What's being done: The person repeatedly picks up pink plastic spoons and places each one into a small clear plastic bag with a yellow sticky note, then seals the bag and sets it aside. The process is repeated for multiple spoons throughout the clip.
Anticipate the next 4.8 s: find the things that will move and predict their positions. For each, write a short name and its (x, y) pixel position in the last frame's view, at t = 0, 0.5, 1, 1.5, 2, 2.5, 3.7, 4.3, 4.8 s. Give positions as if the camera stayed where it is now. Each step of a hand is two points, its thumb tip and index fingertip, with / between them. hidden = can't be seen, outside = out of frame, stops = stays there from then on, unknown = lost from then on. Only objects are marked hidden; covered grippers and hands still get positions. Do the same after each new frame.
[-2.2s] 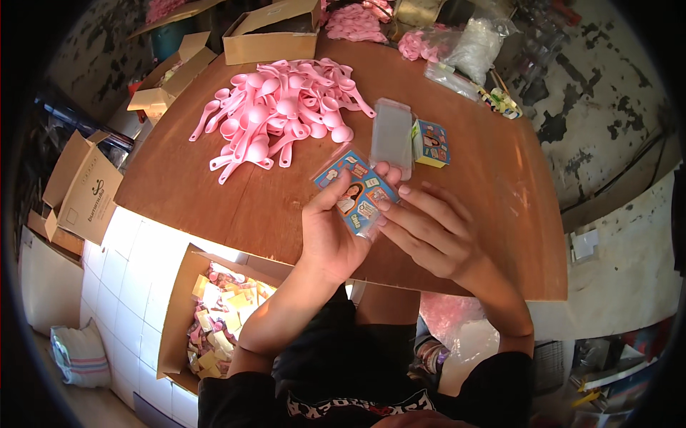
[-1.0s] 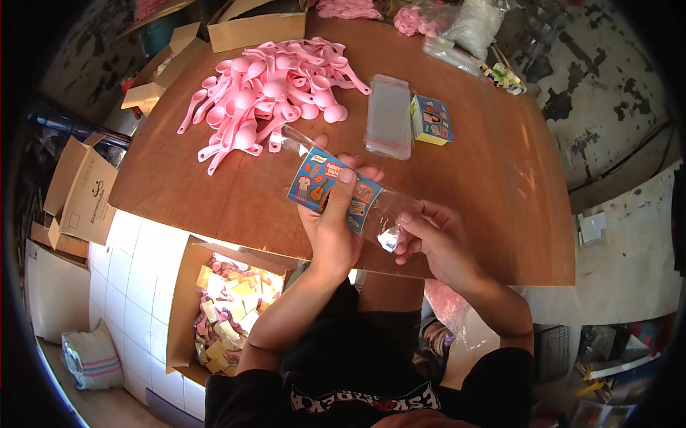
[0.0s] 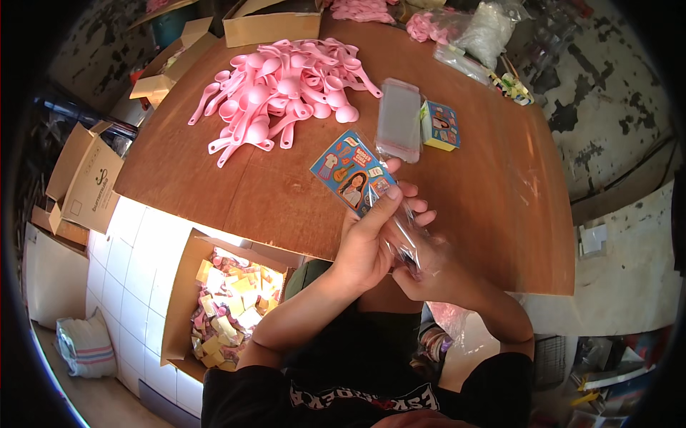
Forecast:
blue printed card with yellow back: (353, 174) (265, 170) (277, 168) (289, 166) (301, 155) (359, 175) (422, 236) (414, 257) (413, 238)
small clear plastic bag: (394, 221) (314, 202) (320, 198) (325, 194) (347, 176) (403, 209) (444, 205) (443, 221) (435, 211)
pink plastic spoon: (363, 77) (363, 77) (360, 75) (395, 89) (423, 210) (419, 211) (438, 212) (445, 231) (445, 218)
clear adhesive backing strip: hidden hidden hidden hidden hidden hidden hidden (477, 189) (530, 181)
left hand: (385, 187)/(392, 162) (277, 158)/(292, 144) unknown
right hand: (398, 266)/(384, 207) (378, 123)/(376, 114) (373, 93)/(381, 92) (420, 93)/(415, 94) (462, 238)/(464, 223) (452, 226)/(454, 223) (472, 169)/(472, 156) (515, 177)/(514, 176) (543, 188)/(544, 182)

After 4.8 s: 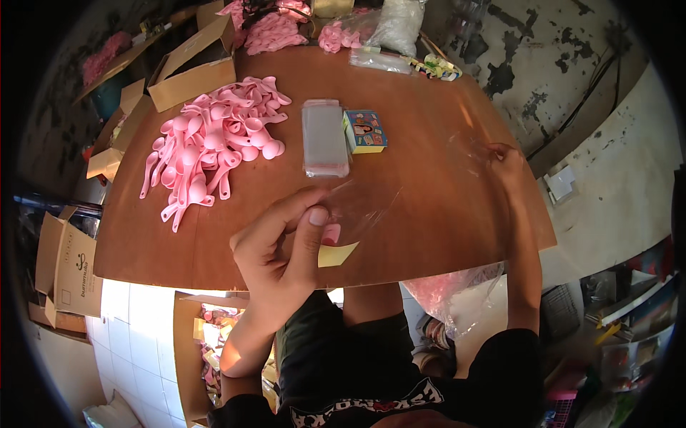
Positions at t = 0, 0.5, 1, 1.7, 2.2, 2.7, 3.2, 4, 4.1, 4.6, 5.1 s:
blue printed card with yellow back: (336, 254) (356, 216) (334, 229) (326, 241) (326, 248) (321, 250) (319, 254) (284, 342) (254, 344) hidden hidden
small clear plastic bag: (348, 223) (353, 196) (332, 206) (324, 221) (323, 231) (321, 236) (319, 239) (291, 331) (257, 334) hidden hidden
pink plastic spoon: (331, 234) (350, 192) (342, 199) (333, 207) (331, 214) (326, 215) (325, 218) (296, 320) hidden hidden hidden
small clear plastic bag: hidden hidden hidden hidden hidden hidden hidden hidden hidden (318, 138) (311, 169)
left hand: (317, 209)/(321, 188) (334, 202)/(300, 151) (337, 208)/(318, 166) (305, 201)/(309, 189) (296, 214)/(301, 200) (288, 218)/(298, 209) (296, 221)/(299, 211) (282, 334)/(278, 311) (254, 342)/(245, 321) (305, 358)/(300, 329) (302, 217)/(297, 187)
right hand: (487, 153)/(487, 147) (377, 171)/(374, 159) (352, 184)/(343, 174) (344, 195)/(336, 186) (348, 203)/(340, 197) (348, 212)/(338, 212) (350, 220)/(336, 215) (342, 250)/(329, 233) (343, 216)/(333, 197) (323, 185)/(327, 154) (329, 196)/(319, 189)

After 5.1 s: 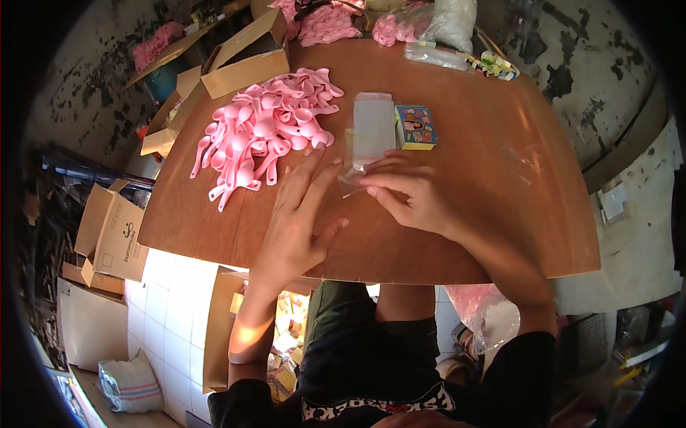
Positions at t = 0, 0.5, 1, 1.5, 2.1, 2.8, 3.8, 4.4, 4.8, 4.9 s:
small clear plastic bag: (359, 160) (338, 179) (325, 166) (332, 180) (365, 192) (361, 180) (315, 211) (350, 210) (375, 223) (380, 220)
blue printed card with yellow back: (416, 125) (416, 124) (424, 101) (375, 152) (360, 210) (347, 194) (313, 257) (343, 253) (361, 259) (362, 259)
pink plastic spoon: hidden hidden hidden hidden hidden hidden (327, 104) (380, 164) (396, 188) (397, 192)
left hand: (344, 208)/(341, 178) (323, 189)/(319, 174) (309, 174)/(295, 150) (344, 186)/(330, 149) (369, 180)/(366, 158) (361, 201)/(354, 163) (323, 231)/(306, 191) (355, 226)/(343, 183) (378, 224)/(377, 190) (378, 221)/(378, 189)
right hand: (375, 190)/(365, 182) (426, 141)/(423, 126) (455, 110)/(455, 105) (411, 133)/(409, 127) (387, 195)/(377, 177) (369, 192)/(364, 180) (332, 110)/(327, 99) (411, 155)/(406, 150) (428, 174)/(424, 168) (429, 179)/(424, 172)

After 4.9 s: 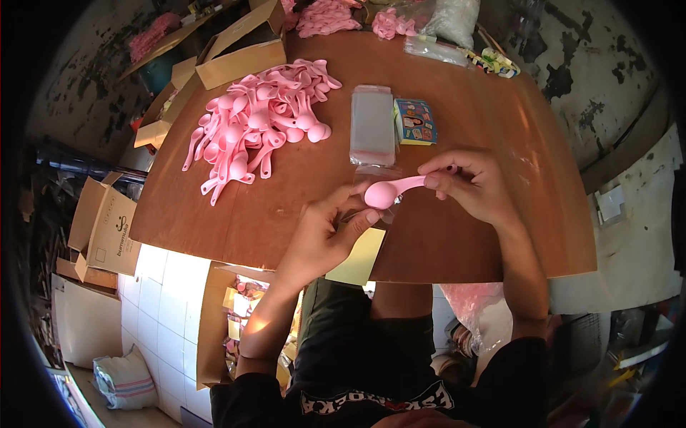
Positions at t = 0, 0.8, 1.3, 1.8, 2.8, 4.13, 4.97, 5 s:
small clear plastic bag: (377, 217) (374, 229) (366, 227) (381, 244) (335, 216) (359, 199) (364, 207) (363, 213)
blue printed card with yellow back: (358, 257) (353, 261) (348, 273) (343, 286) (329, 253) (359, 225) (365, 230) (364, 232)
pink plastic spoon: (396, 188) (365, 193) (368, 215) (369, 236) (319, 198) (345, 187) (350, 191) (350, 192)
clear adhesive backing strip: hidden hidden hidden (406, 215) (538, 152) hidden hidden hidden
left hand: (376, 218)/(375, 185) (370, 204)/(372, 172) (354, 228)/(362, 194) (360, 239)/(373, 208) (324, 205)/(315, 167) (359, 205)/(347, 164) (333, 184)/(343, 170) (332, 185)/(342, 170)
right hand: (429, 176)/(423, 168) (379, 194)/(379, 173) (383, 188)/(381, 179) (436, 184)/(434, 185) (555, 151)/(549, 133) (377, 179)/(370, 171) (384, 178)/(379, 167) (384, 178)/(378, 168)

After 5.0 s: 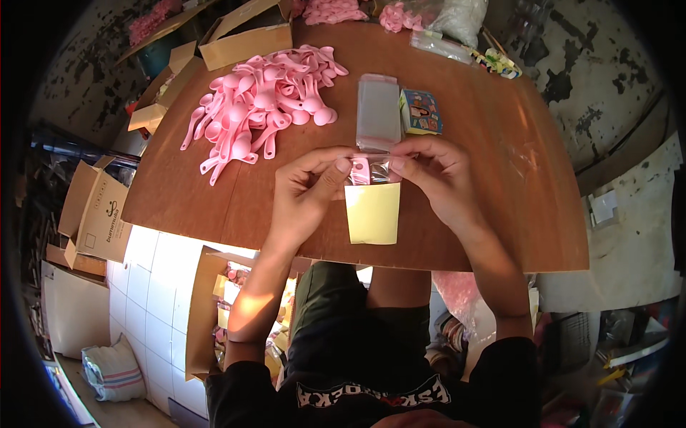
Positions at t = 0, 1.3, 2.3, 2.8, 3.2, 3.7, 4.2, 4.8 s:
small clear plastic bag: hidden (378, 112) (378, 112) (380, 112) (379, 114) (373, 127) (348, 111) (366, 157)
blue printed card with yellow back: (422, 111) (422, 111) (422, 111) (422, 111) (422, 111) (422, 111) (421, 110) (417, 96)
left hand: (343, 165)/(353, 152) (282, 306)/(284, 278) (337, 143)/(352, 114) (364, 153)/(370, 126) (349, 147)/(354, 137) (361, 143)/(365, 131) (318, 89)/(319, 80) (365, 138)/(364, 105)
right hand: (396, 162)/(390, 151) (382, 184)/(378, 162) (387, 149)/(388, 146) (381, 146)/(397, 144) (392, 150)/(393, 145) (395, 152)/(392, 141) (434, 133)/(433, 122) (460, 88)/(457, 84)

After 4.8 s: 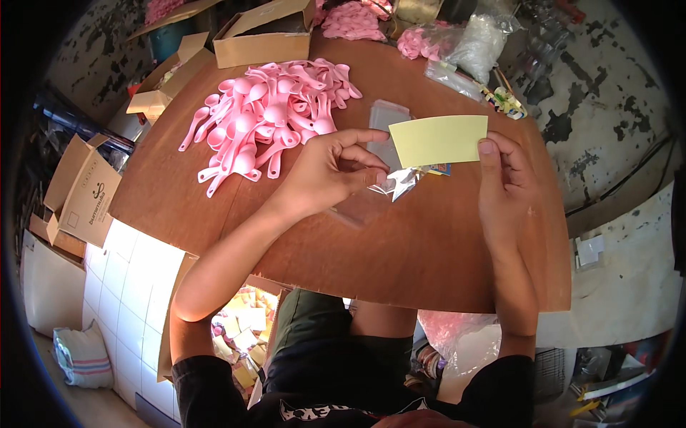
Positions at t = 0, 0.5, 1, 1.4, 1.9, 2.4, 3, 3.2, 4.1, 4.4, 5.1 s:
small clear plastic bag: (375, 193) (387, 180) (406, 178) (398, 182) (334, 250) (332, 244) (320, 239) (323, 234) (389, 241) (387, 252) (388, 249)
blue printed card with yellow back: (438, 140) (405, 173) (397, 200) (386, 193) (323, 294) (321, 287) (316, 279) (319, 273) (379, 273) (382, 283) (379, 276)
pink plastic spoon: hidden hidden hidden hidden (330, 129) (346, 152) (363, 166) (374, 158) (429, 192) (415, 211) (400, 240)
pink plastic spoon: hidden hidden hidden hidden hidden (334, 133) (343, 154) stops
left hand: (380, 175)/(382, 140) (394, 180)/(396, 149) (411, 182)/(418, 160) (416, 205)/(419, 164) (339, 280)/(334, 251) (336, 274)/(332, 245) (330, 265)/(326, 236) (335, 258)/(331, 232) (400, 262)/(394, 228) (407, 267)/(403, 229) (404, 265)/(399, 207)
right hand: (484, 141)/(480, 135) (443, 161)/(441, 154) (428, 196)/(416, 182) (412, 207)/(403, 198) (339, 145)/(345, 130) (354, 160)/(355, 140) (368, 169)/(366, 156) (379, 159)/(373, 153) (431, 201)/(427, 190) (416, 221)/(414, 210) (415, 227)/(413, 218)

